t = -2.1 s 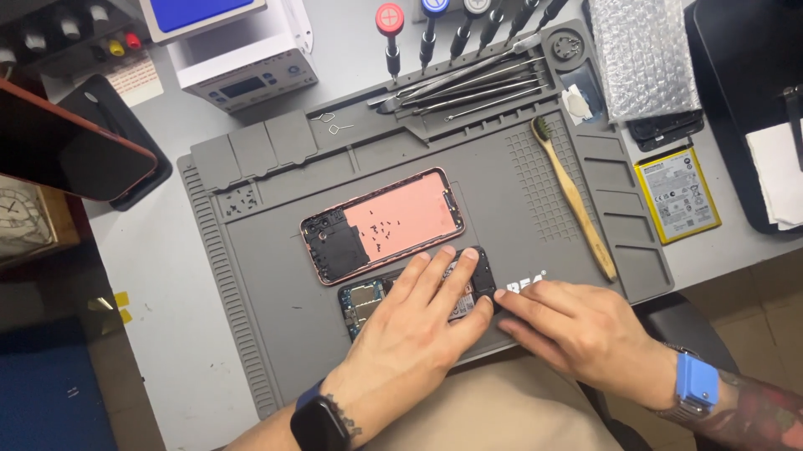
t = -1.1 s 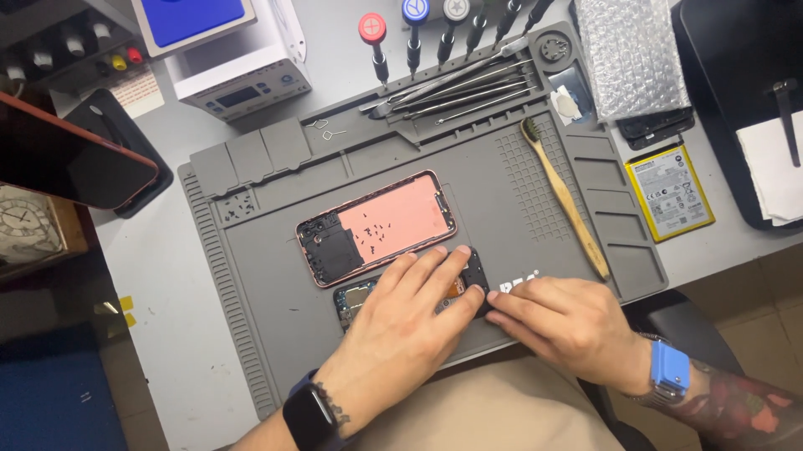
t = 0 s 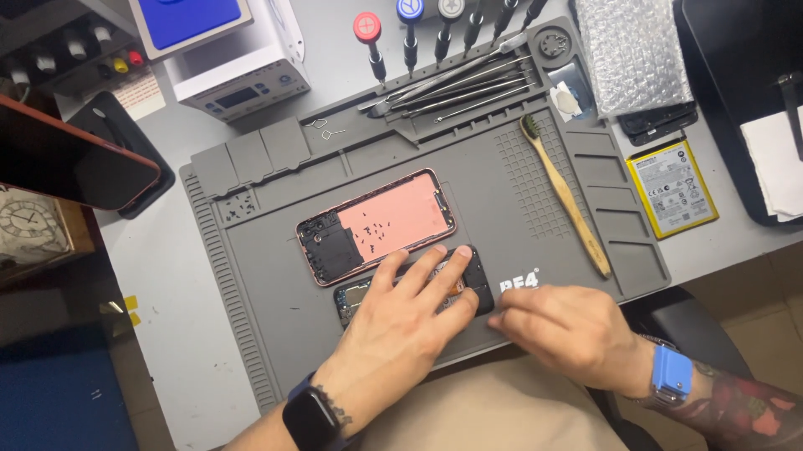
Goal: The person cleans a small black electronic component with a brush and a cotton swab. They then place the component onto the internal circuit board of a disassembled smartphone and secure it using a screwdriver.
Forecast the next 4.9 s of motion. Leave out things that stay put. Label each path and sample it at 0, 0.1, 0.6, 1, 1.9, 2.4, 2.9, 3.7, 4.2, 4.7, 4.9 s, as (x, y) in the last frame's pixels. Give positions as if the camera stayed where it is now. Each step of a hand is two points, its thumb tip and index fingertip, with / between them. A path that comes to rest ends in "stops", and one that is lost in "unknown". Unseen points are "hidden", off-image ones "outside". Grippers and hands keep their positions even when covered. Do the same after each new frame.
small black plastic board cover: (330, 247) (330, 247) (330, 247) (330, 247) (330, 247) (330, 247) (330, 247) (329, 240) (304, 270) (268, 269) (285, 272)
bamboo toothbrush: (565, 195) (565, 195) (565, 195) (565, 195) (565, 195) (565, 195) (565, 195) (565, 195) (565, 195) (568, 156) (528, 185)
left hand: (438, 310)/(465, 296) (438, 314)/(465, 295) (449, 316)/(465, 296) (448, 322)/(472, 294) (448, 322)/(466, 292) (429, 317)/(422, 288) (319, 292)/(280, 228) (319, 290)/(270, 225) (295, 346)/(256, 235) (172, 312)/(271, 231) (199, 324)/(284, 220)
right hand: (496, 328)/(506, 318) (499, 342)/(500, 334) (481, 345)/(492, 327) (498, 308)/(493, 277) (487, 281)/(468, 249) (490, 235)/(476, 212) (342, 205)/(324, 208) (325, 234)/(336, 204) (373, 262)/(375, 236) (581, 160)/(588, 162) (544, 193)/(540, 193)

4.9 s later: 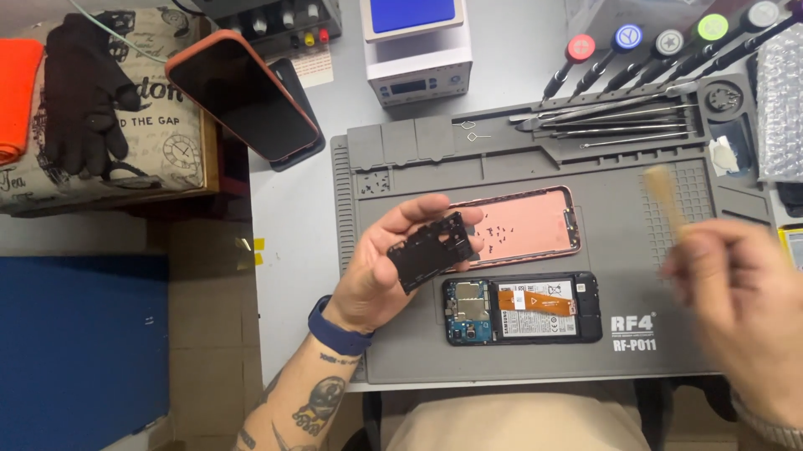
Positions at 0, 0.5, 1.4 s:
small black plastic board cover: (430, 251) (440, 261) (451, 269)
bamboo toothbrush: (678, 228) (510, 266) (500, 274)
left hand: (383, 274)/(447, 204) (411, 307)/(452, 206) (427, 324)/(458, 213)
right hand: (691, 240)/(682, 238) (529, 299)/(512, 254) (519, 302)/(503, 273)

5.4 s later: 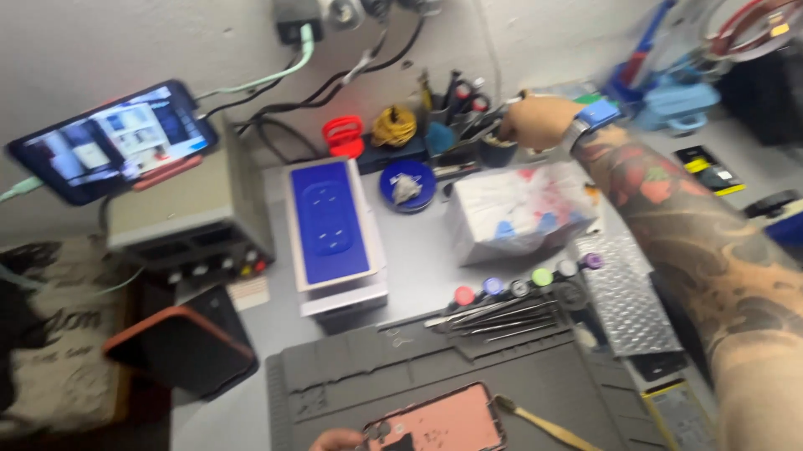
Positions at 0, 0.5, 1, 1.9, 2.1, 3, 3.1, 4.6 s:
cotton swab: hidden hidden (514, 102) outside outside outside outside hidden
right hand: (507, 134)/(507, 140) (507, 143)/(506, 136) (539, 115)/(543, 116) outside outside outside outside (531, 405)/(527, 393)

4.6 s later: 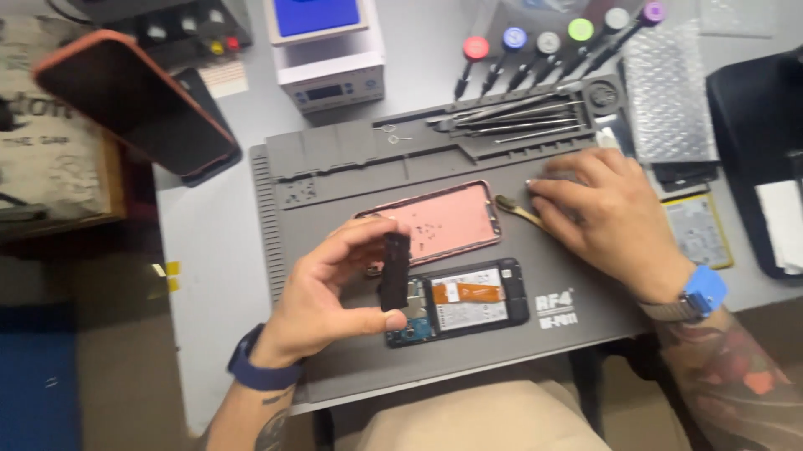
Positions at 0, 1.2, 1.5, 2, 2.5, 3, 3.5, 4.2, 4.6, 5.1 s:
small black plastic board cover: (394, 272) (389, 326) (399, 311) (402, 307) stops
left hand: (403, 319)/(395, 227) (401, 352)/(390, 316) (411, 340)/(403, 309) (418, 340)/(408, 309) (416, 339)/(410, 306) (415, 330)/(414, 304) (417, 328)/(411, 308) (414, 329)/(410, 306) (416, 328)/(409, 305) (401, 323)/(398, 314)
right hand: (538, 197)/(536, 185) (460, 307)/(451, 287) (459, 313)/(454, 288) (458, 317)/(451, 289) (451, 325)/(447, 289) (448, 331)/(447, 290) (422, 337)/(422, 277) (418, 336)/(413, 280) stops

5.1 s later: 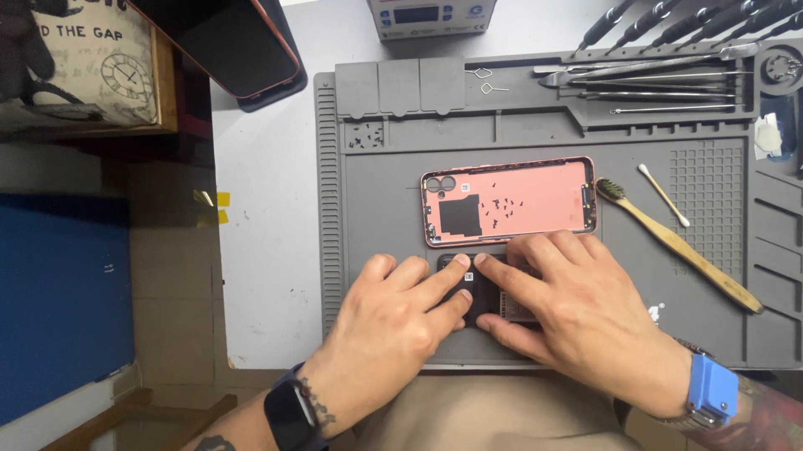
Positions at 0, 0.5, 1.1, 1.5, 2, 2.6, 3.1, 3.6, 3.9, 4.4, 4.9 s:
small black plastic board cover: (469, 287) (467, 293) (469, 295) (469, 297) (468, 295) (473, 289) (486, 299) (479, 304) (457, 313) stops
red-capped screwdriver: (609, 20) (609, 20) (609, 20) (609, 20) (609, 20) (609, 20) (609, 20) (609, 20) (627, 2) (546, 167) (539, 179)
left hand: (464, 307)/(462, 297) (459, 324)/(441, 295) (458, 321)/(442, 303) (461, 323)/(440, 286) (460, 321)/(437, 279) (463, 322)/(446, 288) (481, 319)/(454, 317) (482, 320)/(471, 298) (491, 326)/(466, 299) (489, 308)/(469, 283) (469, 254)/(457, 224)
right hand: (480, 319)/(483, 261) (481, 321)/(484, 262) (480, 321)/(485, 262) (479, 321)/(484, 262) (480, 322)/(482, 262) (479, 322)/(484, 262) (485, 310)/(487, 261) (572, 48)/outside (589, 30)/(613, 18) (523, 181)/(536, 131) (520, 199)/(646, 60)

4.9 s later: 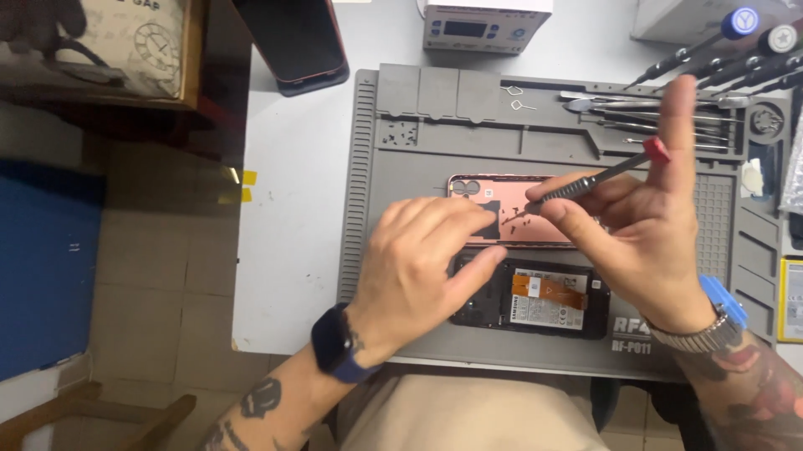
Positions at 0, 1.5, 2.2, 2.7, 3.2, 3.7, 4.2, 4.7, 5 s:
red-capped screwdriver: (587, 183) (606, 272) (590, 271) (554, 273) (529, 268) (541, 266) (532, 266) (541, 268) (535, 271)
left hand: (500, 252)/(491, 222) (517, 269)/(495, 271) (490, 319)/(487, 298) (491, 316)/(489, 304) (491, 315)/(489, 304) (497, 313)/(492, 307) (481, 312)/(489, 304) stops
right hand: (546, 207)/(679, 94) (542, 278)/(692, 251) (549, 281)/(640, 261) (530, 284)/(580, 269) (536, 274)/(555, 248) (535, 275)/(556, 249) (528, 276)/(558, 251) (522, 276)/(558, 256) (512, 285)/(555, 264)

